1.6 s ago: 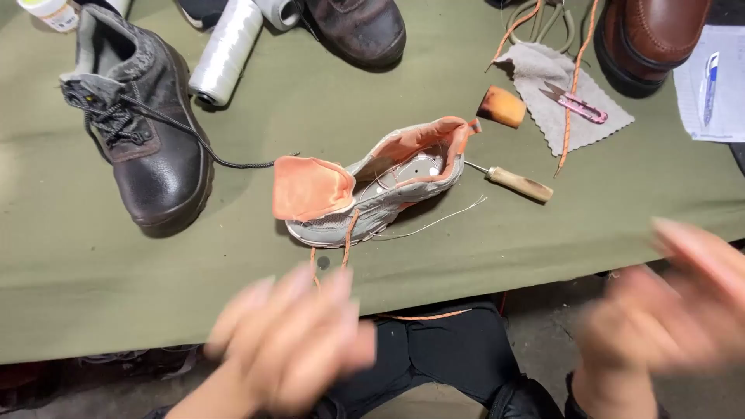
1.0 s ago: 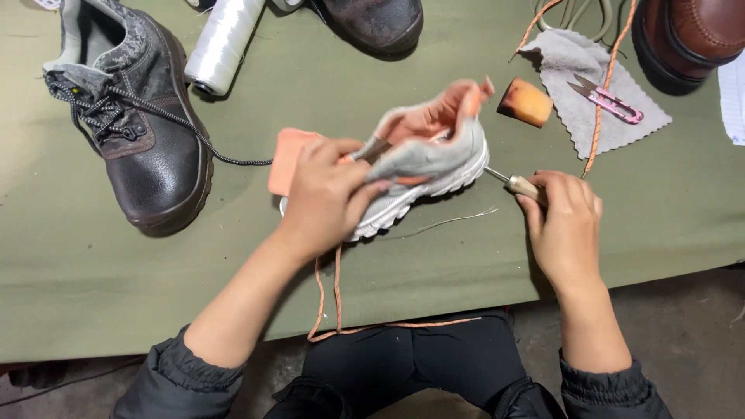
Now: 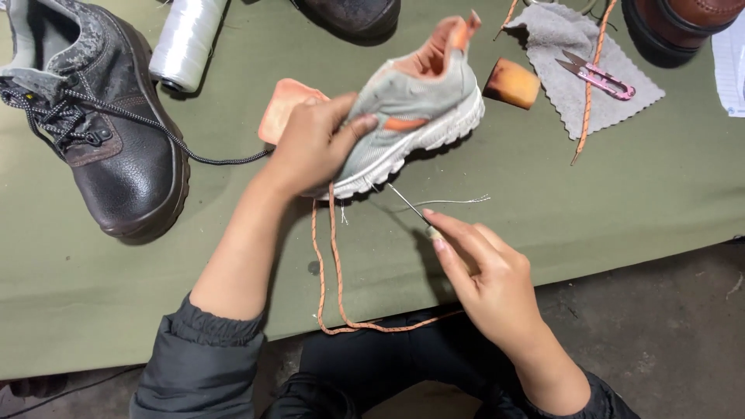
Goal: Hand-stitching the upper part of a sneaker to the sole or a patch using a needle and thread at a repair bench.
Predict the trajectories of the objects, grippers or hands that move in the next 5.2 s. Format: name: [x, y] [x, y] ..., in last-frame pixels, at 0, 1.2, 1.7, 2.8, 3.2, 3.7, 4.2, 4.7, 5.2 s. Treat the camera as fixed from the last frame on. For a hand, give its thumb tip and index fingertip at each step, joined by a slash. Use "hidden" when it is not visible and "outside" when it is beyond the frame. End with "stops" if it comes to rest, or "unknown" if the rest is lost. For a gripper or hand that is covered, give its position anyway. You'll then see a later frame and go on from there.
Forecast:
grey and orange sneaker: [396, 122] [381, 107] [383, 106] [410, 145] [413, 172] [413, 157] [422, 154] stops
wooden-handled awl: [435, 233] [410, 206] [409, 207] [424, 207] [425, 230] [419, 242] [425, 248] [429, 236] [427, 234]
left hand: [376, 123]/[362, 132] [364, 100]/[368, 109] [364, 101]/[366, 112] [394, 132]/[381, 158] [416, 169]/[389, 192] [417, 178]/[388, 188] [416, 178]/[382, 191] [424, 183]/[386, 195] [423, 186]/[386, 199]
right hand: [441, 243]/[430, 218] [414, 213]/[400, 193] [412, 213]/[399, 192] [466, 230]/[454, 220] [475, 253]/[448, 243] [426, 262]/[417, 241] [421, 263]/[410, 240] [435, 239]/[420, 227] [428, 238]/[415, 224]

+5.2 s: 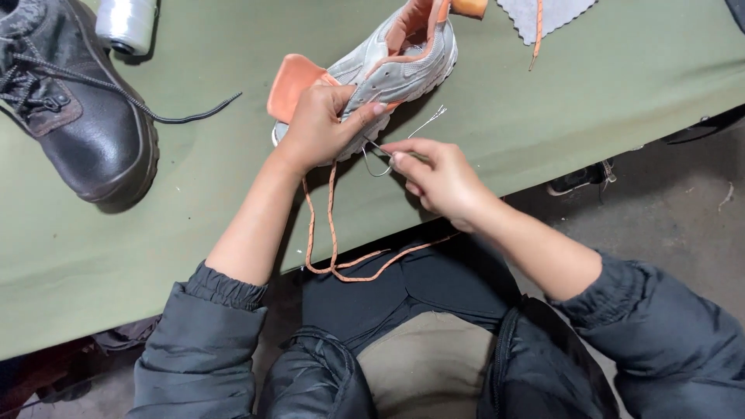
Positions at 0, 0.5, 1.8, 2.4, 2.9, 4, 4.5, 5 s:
grey and orange sneaker: [372, 76] [370, 77] [369, 78] [368, 76] [361, 89] [369, 128] [375, 141] [373, 141]
wooden-handled awl: [397, 163] [392, 164] [392, 163] [388, 160] [389, 183] hidden hidden hidden
left hand: [383, 110]/[349, 129] [382, 111]/[347, 129] [383, 112]/[357, 130] [384, 114]/[360, 131] [382, 154]/[357, 141] [335, 195]/[341, 193] [330, 201]/[342, 195] [330, 193]/[333, 195]
right hand: [395, 161]/[383, 152] [398, 167]/[383, 148] [394, 157]/[375, 144] [393, 163]/[377, 147] [386, 181]/[378, 167] [398, 220]/[402, 224] [426, 221]/[427, 219] [397, 235]/[396, 229]

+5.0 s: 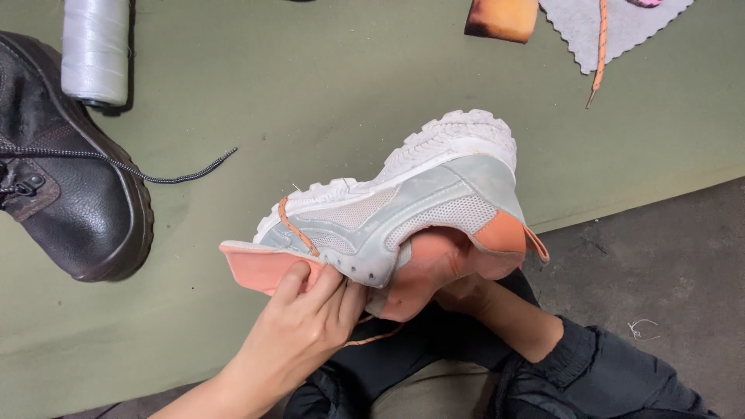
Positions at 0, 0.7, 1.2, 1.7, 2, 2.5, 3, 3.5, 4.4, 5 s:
grey and orange sneaker: [390, 215] [372, 197] [353, 200] [363, 207] [377, 212] [374, 209] [362, 99] stops
wooden-handled awl: hidden hidden [404, 302] [404, 302] [404, 302] [404, 302] hidden hidden [392, 203] [390, 217]
white stitching thread: [433, 205] [433, 205] [363, 212] hidden hidden hidden [351, 120] [352, 181] [455, 191] [455, 191]
left hand: [341, 288]/[345, 282] [363, 269]/[350, 264] [330, 253]/[346, 276] [358, 271]/[360, 277] [360, 300]/[360, 271] [347, 292]/[359, 279] [354, 160]/[335, 159] [366, 170]/[338, 161] [364, 165]/[333, 161] [357, 164]/[334, 159]
right hand: [417, 280]/[416, 271] [409, 276]/[388, 259] [410, 227]/[388, 226] [487, 188]/[476, 165] [439, 247]/[416, 247] [405, 269]/[425, 284] [374, 178]/[382, 202] [367, 210]/[377, 217] [391, 218]/[390, 195] [391, 223]/[385, 202]

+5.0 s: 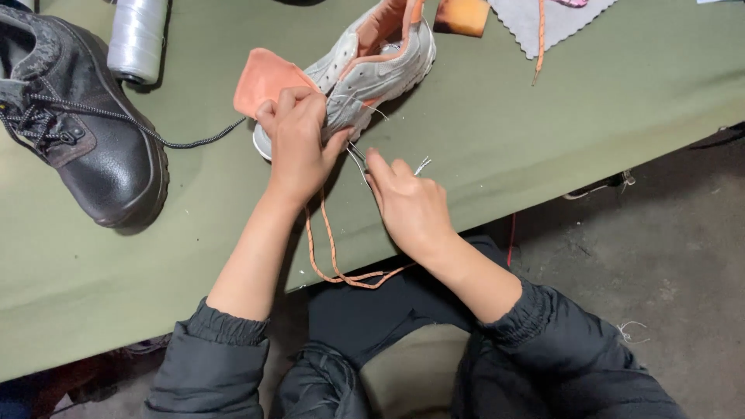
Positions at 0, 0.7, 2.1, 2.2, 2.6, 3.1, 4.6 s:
wooden-handled awl: [372, 177] [379, 173] [384, 177] [382, 180] [391, 191] [429, 169] [404, 165]
white stitching thread: [362, 170] [366, 179] [361, 172] [361, 178] [361, 169] [383, 163] [356, 156]
left hand: [346, 136]/[326, 127] [348, 135]/[321, 126] [351, 134]/[319, 124] [350, 135]/[319, 123] [350, 133]/[319, 118] [351, 120]/[323, 104] [349, 115]/[327, 108]
right hand: [373, 180]/[369, 164] [371, 175]/[376, 174] [375, 183]/[381, 171] [375, 180]/[381, 181] [385, 190]/[391, 187] [425, 177]/[421, 157] [402, 174]/[397, 156]

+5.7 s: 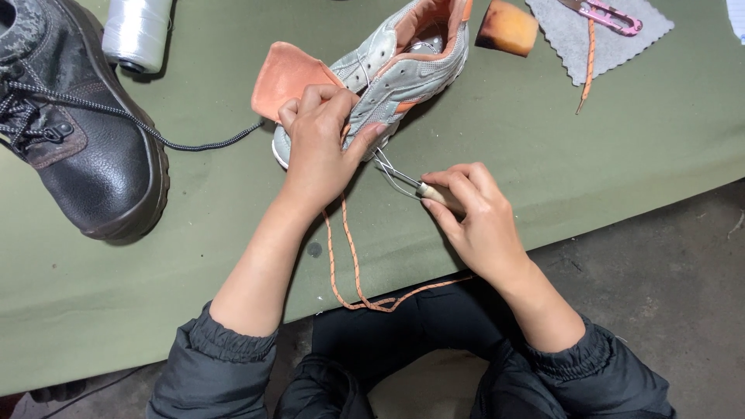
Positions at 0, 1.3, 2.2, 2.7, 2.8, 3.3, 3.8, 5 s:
wooden-handled awl: [436, 196] [437, 199] [500, 158] [506, 123] [528, 138] stops
white stitching thread: [398, 185] [404, 173] [419, 150] [419, 150] [419, 150] [408, 148] [410, 148] [414, 153]
left hand: [383, 127]/[359, 119] [382, 129]/[358, 118] [383, 129]/[357, 119] [380, 113]/[360, 111] [378, 104]/[364, 108] [363, 88]/[361, 98] [314, 59]/[311, 74] [315, 123]/[324, 116]
right hand: [428, 200]/[425, 180] [432, 202]/[429, 181] [485, 169]/[493, 144] [488, 143]/[493, 114] [449, 158]/[448, 133] [414, 159]/[418, 159] stops

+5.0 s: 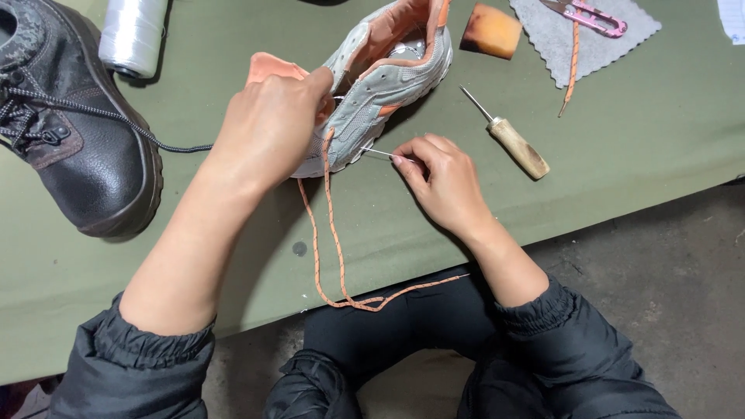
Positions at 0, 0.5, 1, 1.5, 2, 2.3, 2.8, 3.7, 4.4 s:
white stitching thread: [384, 154] [390, 149] [383, 151] [384, 159] [381, 164] [383, 162] [383, 162] [370, 131] [354, 149]
left hand: [300, 124]/[309, 117] [319, 110]/[313, 120] [320, 110]/[306, 132] [317, 103]/[306, 132] [314, 99]/[303, 129] [316, 97]/[306, 130] [314, 97]/[294, 130] [274, 7]/[253, 22] [252, 102]/[246, 113]
right hand: [399, 157]/[401, 161] [399, 156]/[401, 161] [389, 160]/[390, 165] [390, 167]/[393, 172] [377, 194]/[385, 202] [381, 190]/[388, 197] [380, 191]/[384, 194] [413, 149]/[416, 155] [410, 154]/[412, 155]

